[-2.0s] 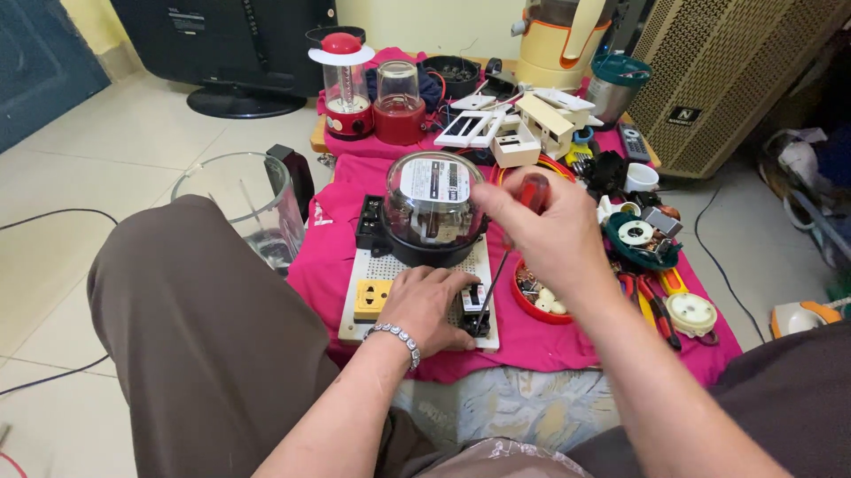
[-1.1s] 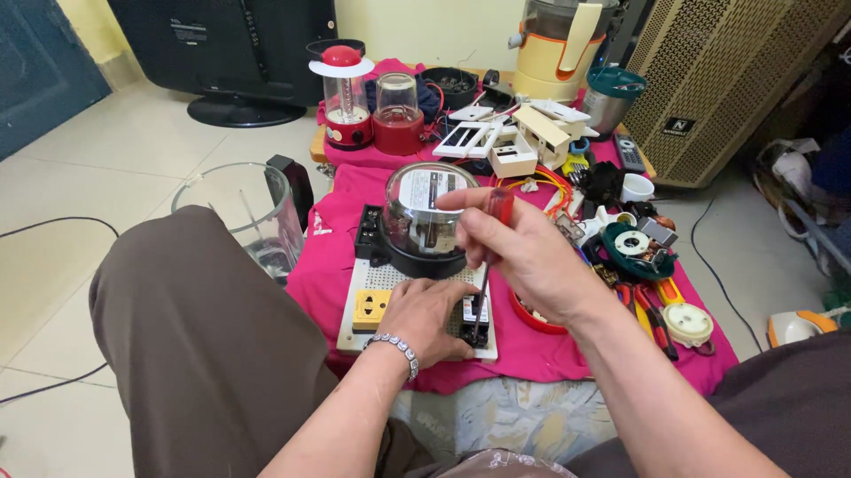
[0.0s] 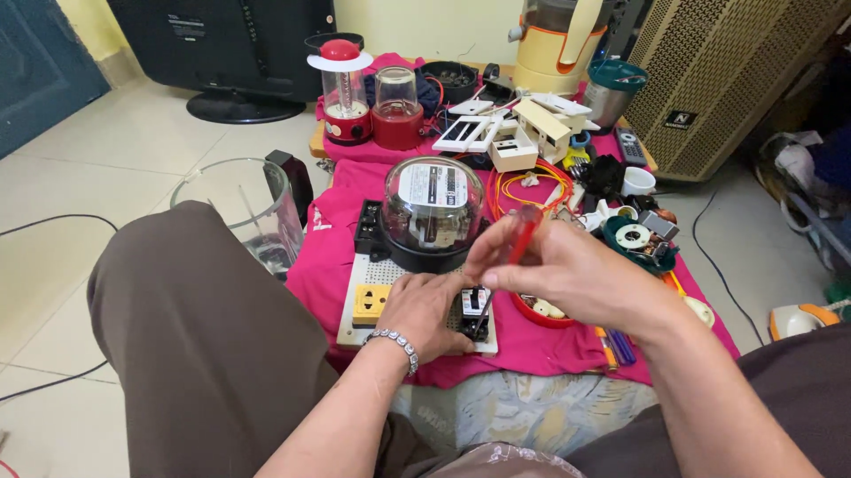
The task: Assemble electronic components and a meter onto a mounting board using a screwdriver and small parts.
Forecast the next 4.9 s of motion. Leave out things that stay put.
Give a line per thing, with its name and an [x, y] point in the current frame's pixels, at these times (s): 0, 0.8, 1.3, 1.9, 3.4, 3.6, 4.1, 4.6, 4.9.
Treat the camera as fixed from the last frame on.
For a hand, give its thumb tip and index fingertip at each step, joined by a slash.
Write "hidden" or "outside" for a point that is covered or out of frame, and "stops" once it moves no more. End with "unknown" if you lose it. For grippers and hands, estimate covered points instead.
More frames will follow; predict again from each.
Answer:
red-handled screwdriver: [511, 263] [493, 247] [509, 221] [491, 242] [578, 233] [564, 294] [553, 271] [543, 264] [540, 268]
black circuit breaker with white label: [475, 309] [475, 308] [473, 296] [474, 310] [470, 293] [471, 289] [462, 291] [469, 302] [471, 305]
left hand: [471, 353]/[470, 287] [473, 345]/[474, 279] [473, 327]/[462, 270] [472, 353]/[472, 283] [471, 328]/[461, 266] [478, 320]/[451, 270] [467, 323]/[449, 267] [465, 339]/[462, 275] [470, 342]/[468, 276]
right hand: [494, 283]/[476, 262] [487, 260]/[484, 236] [502, 219]/[503, 193] [481, 249]/[481, 226] [570, 201]/[578, 179] [552, 260]/[558, 256] [560, 284]/[553, 264] [556, 279]/[546, 264] [550, 281]/[541, 267]

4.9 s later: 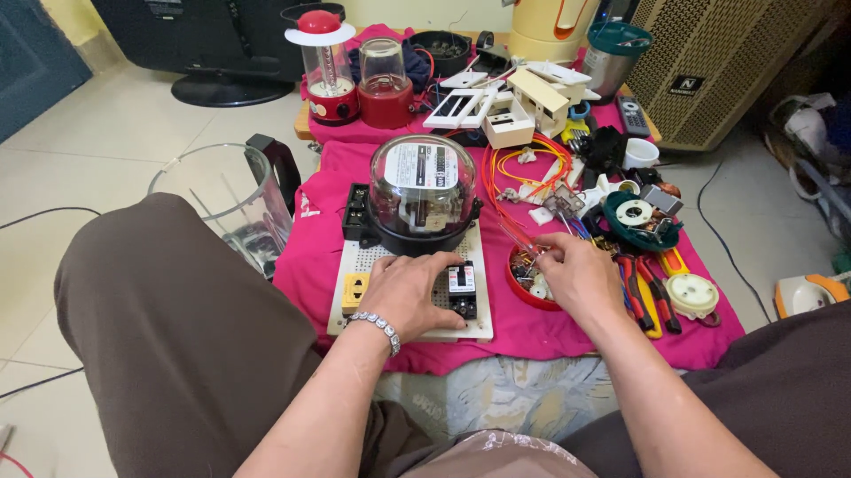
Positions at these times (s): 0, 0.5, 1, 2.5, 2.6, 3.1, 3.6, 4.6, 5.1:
red-handled screwdriver: [535, 247] [533, 250] [534, 250] [530, 206] [526, 206] [500, 219] [498, 218] [491, 220] [484, 222]
right hand: [545, 261]/[536, 246] [544, 265]/[535, 251] [544, 264]/[537, 248] [524, 197]/[525, 178] [521, 200]/[518, 179] [490, 221]/[483, 197] [489, 222]/[479, 195] [477, 228]/[475, 209] [471, 226]/[468, 208]

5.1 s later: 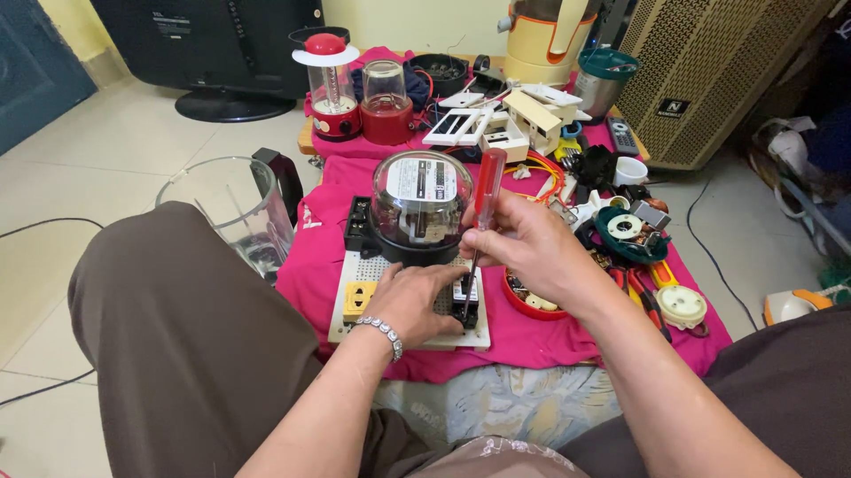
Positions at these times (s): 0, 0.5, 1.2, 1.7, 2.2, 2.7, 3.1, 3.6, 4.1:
left hand: [459, 330]/[462, 269] [455, 333]/[453, 267] [470, 303]/[460, 261] [474, 287]/[472, 286] [472, 287]/[472, 286] [469, 286]/[471, 284] [468, 286]/[470, 286] stops
right hand: [468, 237]/[465, 220] [468, 243]/[465, 225] [467, 236]/[468, 216] [468, 170]/[449, 135] [479, 108]/[457, 175] [454, 134]/[437, 163] [448, 130]/[421, 136] [431, 142]/[406, 140] [441, 146]/[415, 133]

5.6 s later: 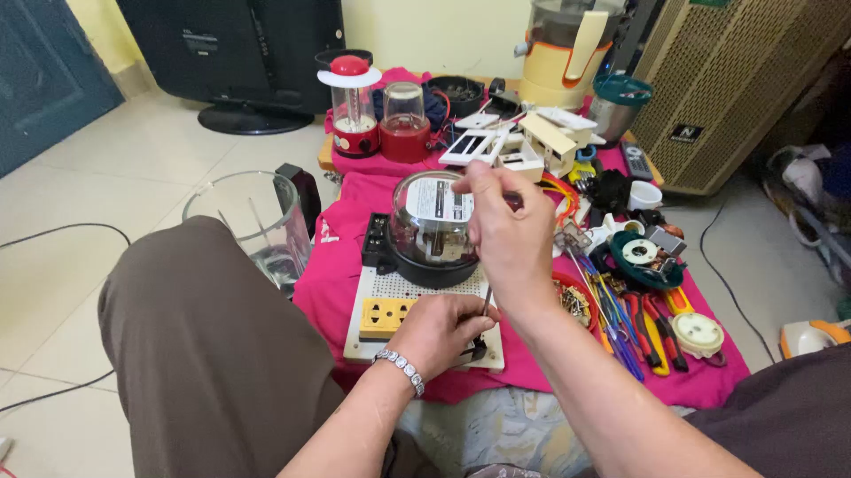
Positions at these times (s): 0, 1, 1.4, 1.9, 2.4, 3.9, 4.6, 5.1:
red-handled screwdriver: [496, 270] [533, 264] [517, 260] [493, 269] [487, 268] [509, 269] [511, 265] [494, 270]
black circuit breaker with white label: [471, 349] [469, 341] [470, 340] [503, 352] [502, 329] [494, 329] [476, 325] [474, 323]
left hand: [489, 325]/[491, 325] [471, 369]/[472, 326] [451, 363]/[450, 328] [530, 415]/[514, 381] [561, 422]/[573, 355] [470, 319]/[502, 305] [449, 307]/[467, 301] [449, 302]/[470, 301]
right hand: [480, 163]/[457, 192] [525, 189]/[521, 177] [505, 184]/[491, 182] [454, 201]/[443, 199] [445, 206]/[433, 202] [486, 199]/[472, 182] [491, 187]/[477, 171] [465, 218]/[453, 192]

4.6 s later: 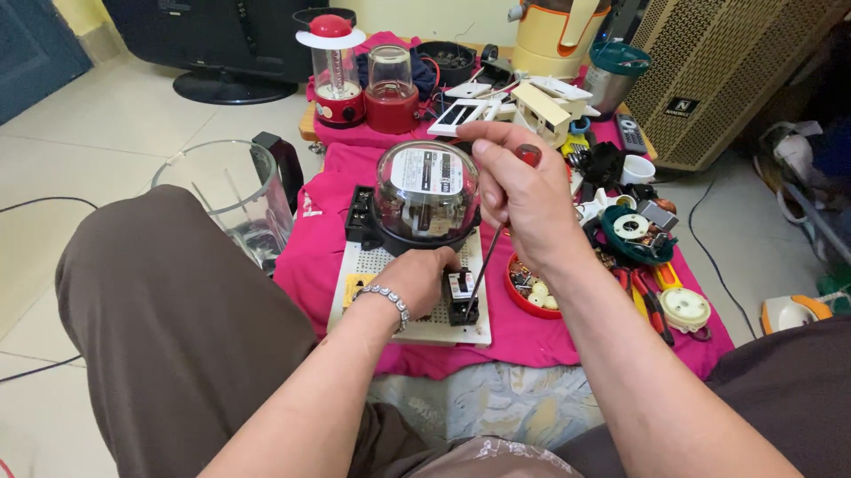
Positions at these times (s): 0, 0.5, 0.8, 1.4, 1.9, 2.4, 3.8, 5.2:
red-handled screwdriver: [499, 231] [480, 236] [471, 232] [473, 232] [473, 235] [483, 237] [502, 243] [474, 232]
right hand: [479, 144]/[464, 127] [449, 178]/[437, 150] [438, 137]/[413, 136] [447, 133]/[426, 122] [442, 190]/[406, 149] [481, 125]/[451, 152] [524, 135]/[486, 160] [436, 167]/[425, 153]

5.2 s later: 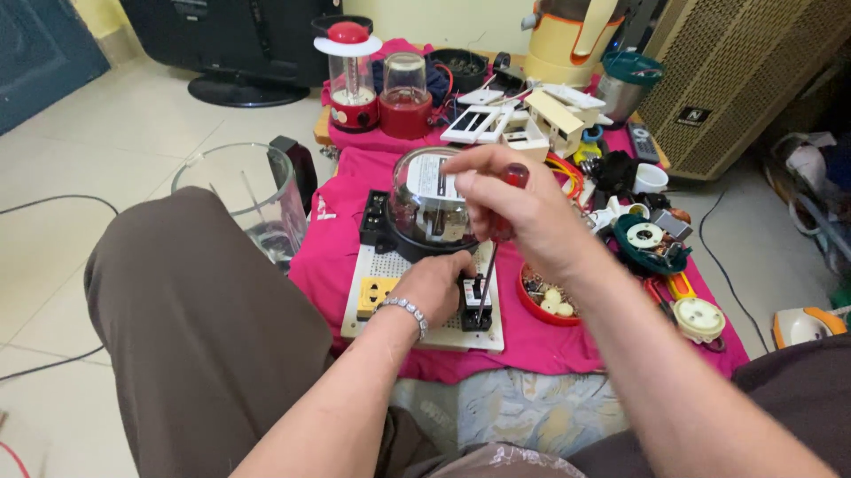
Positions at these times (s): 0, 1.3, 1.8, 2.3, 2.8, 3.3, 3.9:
red-handled screwdriver: [497, 243] [504, 220] [624, 222] [688, 235] [606, 257] [582, 271] [576, 259]
left hand: [448, 285]/[468, 281] [451, 278]/[472, 283] [453, 278]/[459, 272] [511, 326]/[464, 275] [496, 326]/[475, 249] [497, 328]/[478, 244] [481, 318]/[459, 286]
right hand: [460, 178]/[448, 163] [471, 135]/[463, 158] [623, 176]/[617, 161] [737, 174]/[737, 178] [632, 251]/[644, 244] [591, 279]/[594, 267] [506, 283]/[494, 276]

